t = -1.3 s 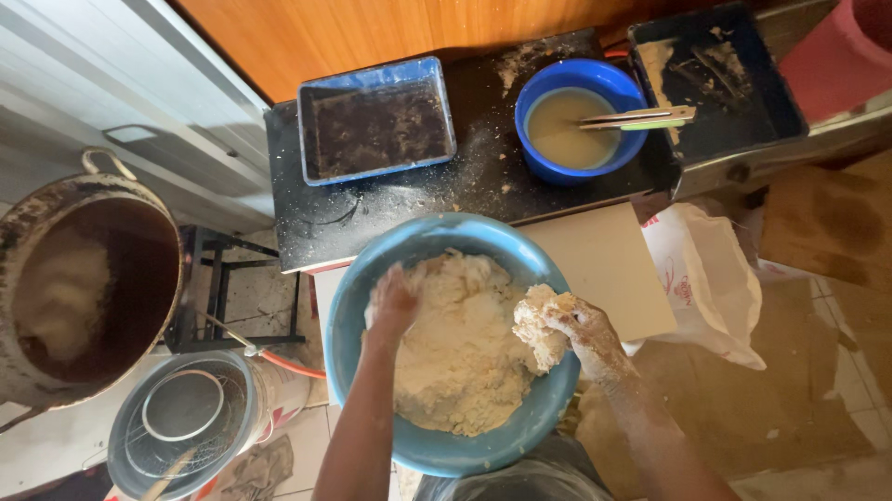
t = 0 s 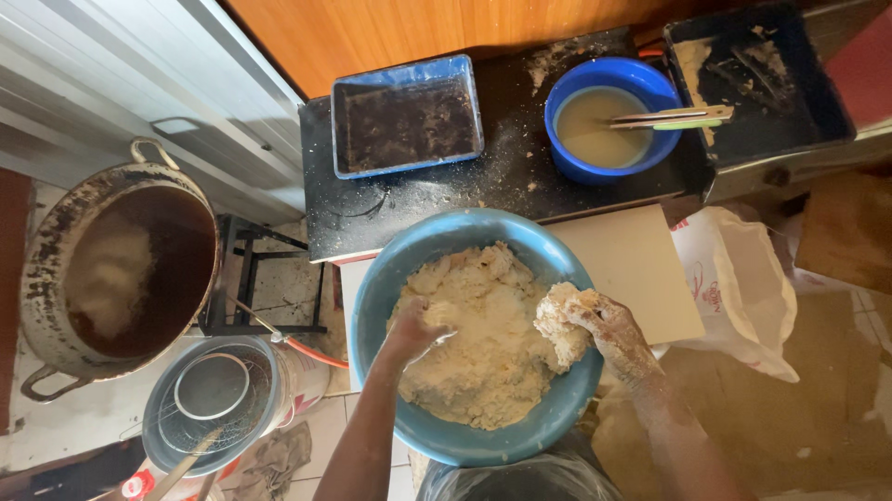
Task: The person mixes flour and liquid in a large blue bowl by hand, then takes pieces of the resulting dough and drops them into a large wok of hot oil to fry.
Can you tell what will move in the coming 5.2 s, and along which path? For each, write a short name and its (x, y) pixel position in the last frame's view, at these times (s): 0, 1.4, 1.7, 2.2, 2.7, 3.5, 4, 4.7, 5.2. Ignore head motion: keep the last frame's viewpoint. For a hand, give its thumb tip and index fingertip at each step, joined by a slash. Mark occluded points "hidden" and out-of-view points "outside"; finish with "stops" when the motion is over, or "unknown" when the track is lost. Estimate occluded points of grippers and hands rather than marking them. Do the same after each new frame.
flour-coated dough clump: (563, 323) (519, 261) (520, 259) (503, 281) (536, 246) (516, 251) (538, 253) (485, 245) (507, 239)
left hand: (454, 325)/(435, 304) (458, 282)/(443, 278) (453, 286)/(442, 284) (477, 301)/(458, 276) (431, 288)/(436, 284) (451, 289)/(442, 280) (386, 260)/(387, 261) (401, 305)/(401, 290) (405, 293)/(404, 284)
right hand: (571, 310)/(568, 303) (500, 275)/(506, 276) (515, 266)/(516, 264) (522, 273)/(497, 275) (523, 257)/(529, 250) (506, 267)/(514, 265) (527, 252)/(525, 239) (482, 261)/(490, 254) (494, 252)/(504, 248)

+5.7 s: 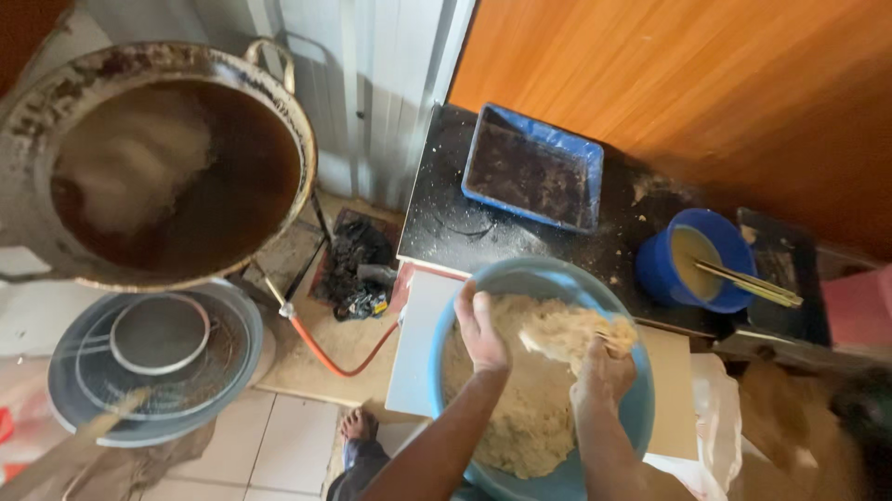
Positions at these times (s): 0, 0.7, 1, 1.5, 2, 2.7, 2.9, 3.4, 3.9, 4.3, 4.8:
large light-blue plastic bowl: (541, 383) (541, 383) (541, 383) (541, 383) (537, 385) (533, 392) (525, 393) (548, 402) stops
flour-coated dough clump: (574, 334) (259, 202) (212, 206) (236, 165) stops
flour-coated dough clump: hidden hidden hidden hidden hidden hidden hidden (538, 399) (575, 440) (587, 395) (594, 402)
left hand: (503, 309)/(494, 293) (295, 451)/(277, 442) (308, 445)/(290, 438) (329, 439)/(304, 426) (441, 394)/(414, 377) (478, 308)/(455, 288) (431, 364)/(412, 355) (534, 328)/(517, 295) (563, 467)/(542, 413) (561, 457)/(550, 419) (560, 453)/(538, 395)
right hand: (591, 329)/(595, 325) (258, 204)/(251, 186) (206, 202)/(200, 196) (320, 166)/(329, 162) (518, 322)/(512, 313) (517, 369)/(497, 352) (494, 330)/(482, 318) (515, 362)/(502, 355) (570, 410)/(556, 401) (597, 392)/(579, 374) (612, 398)/(588, 384)

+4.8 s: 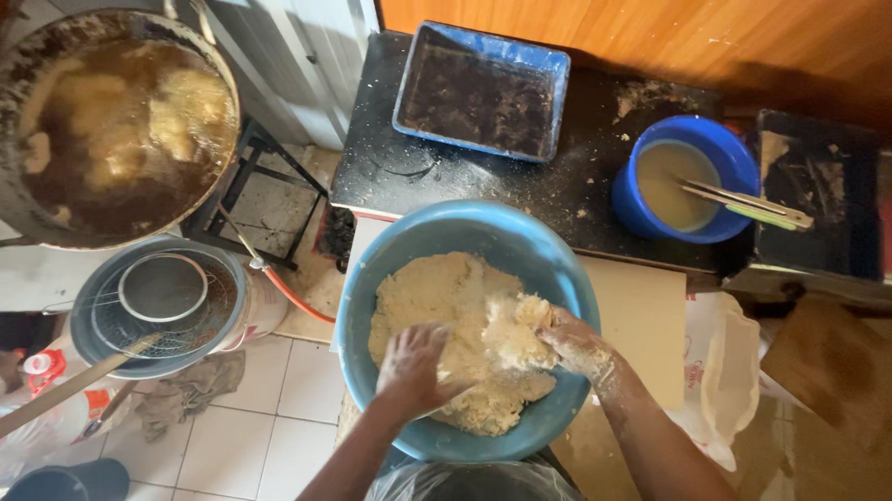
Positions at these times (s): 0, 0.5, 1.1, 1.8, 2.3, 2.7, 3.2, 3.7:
flour-coated dough clump: (519, 331) (503, 315) (561, 316) (503, 280) (505, 252) (518, 249) (531, 242) (509, 249)
left hand: (469, 384)/(451, 329) (502, 327)/(501, 302) (496, 279)/(469, 268) (496, 275)/(507, 262) (440, 268)/(428, 260) (450, 262)/(446, 256) (401, 246)/(395, 249) (416, 271)/(414, 258)
right hand: (534, 325)/(516, 313) (510, 339)/(516, 297) (564, 325)/(567, 308) (506, 286)/(511, 274) (527, 257)/(527, 252) (520, 259)/(526, 253) (526, 260)/(534, 247) (516, 266)/(519, 254)

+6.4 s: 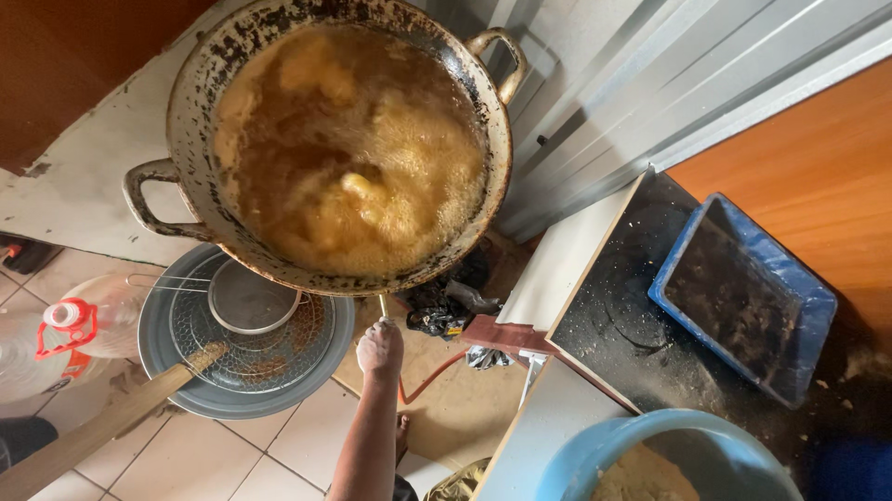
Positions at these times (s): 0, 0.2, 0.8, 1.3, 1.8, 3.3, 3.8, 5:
large light-blue plastic bowl: (672, 470) (672, 470) outside outside outside outside stops
left hand: (387, 326)/(385, 329) (388, 324)/(386, 328) outside (727, 490)/(711, 453) outside/(622, 495) outside (618, 482)/(576, 473) (627, 476)/(598, 467)

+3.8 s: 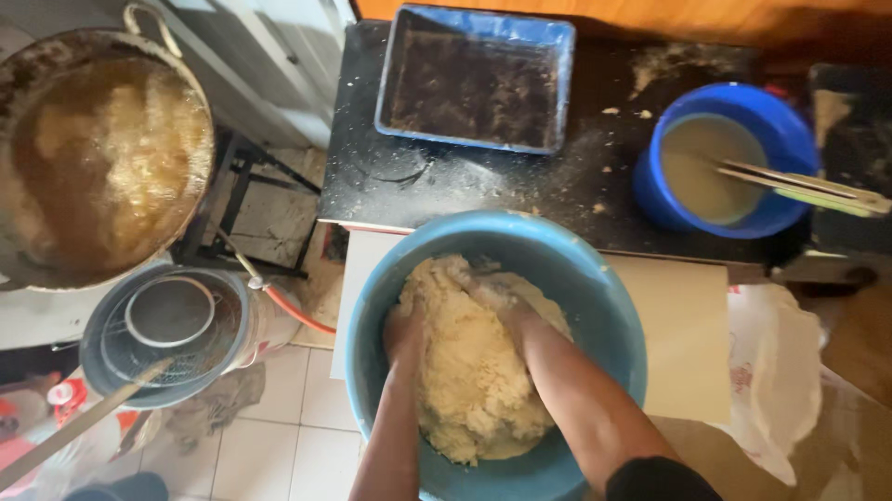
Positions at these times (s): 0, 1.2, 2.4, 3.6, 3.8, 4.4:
flour-coated dough piece with a pointed tip: hidden (551, 336) (540, 338) (584, 345) (573, 338) (571, 331)
small flour-coated dough piece: hidden hidden (511, 423) (489, 320) (477, 323) (450, 318)
left hand: (423, 295)/(410, 308) (473, 292)/(457, 298) (489, 409)/(498, 387) (487, 337)/(479, 316) (466, 332)/(468, 317) (450, 318)/(448, 308)
right hand: (470, 295)/(473, 293) (549, 339)/(540, 325) (543, 332)/(534, 327) (594, 363)/(597, 337) (585, 355)/(590, 331) (570, 345)/(570, 319)

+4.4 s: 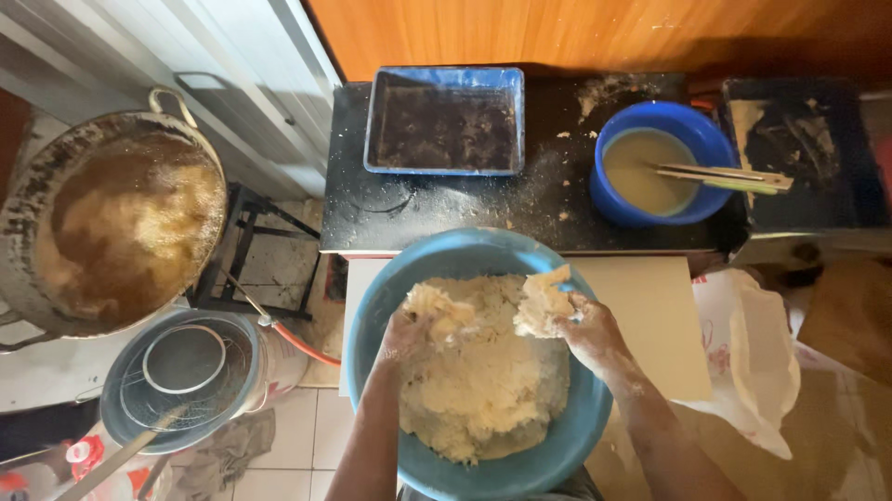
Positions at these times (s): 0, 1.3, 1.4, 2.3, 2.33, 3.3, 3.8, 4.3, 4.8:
flour-coated dough piece with a pointed tip: (544, 302) (558, 312) (552, 308) (568, 319) (566, 319) (565, 316) (586, 314) (579, 313) (579, 318)
small flour-coated dough piece: (438, 310) (473, 297) (464, 297) (466, 283) stops
small flour-coated dough piece: hidden hidden hidden hidden hidden hidden (530, 391) (448, 329) (510, 385)
left hand: (437, 310)/(435, 302) (465, 299)/(463, 274) (460, 296)/(459, 273) (477, 320)/(467, 299) (483, 324)/(469, 297) (465, 307)/(438, 279) (536, 411)/(527, 368) (455, 333)/(452, 315) (522, 395)/(515, 368)
right hand: (543, 314)/(542, 293) (561, 325)/(561, 313) (558, 325)/(563, 311) (570, 334)/(573, 323) (568, 334)/(572, 323) (567, 333)/(576, 317) (584, 330)/(592, 309) (577, 327)/(585, 314) (575, 332)/(589, 322)

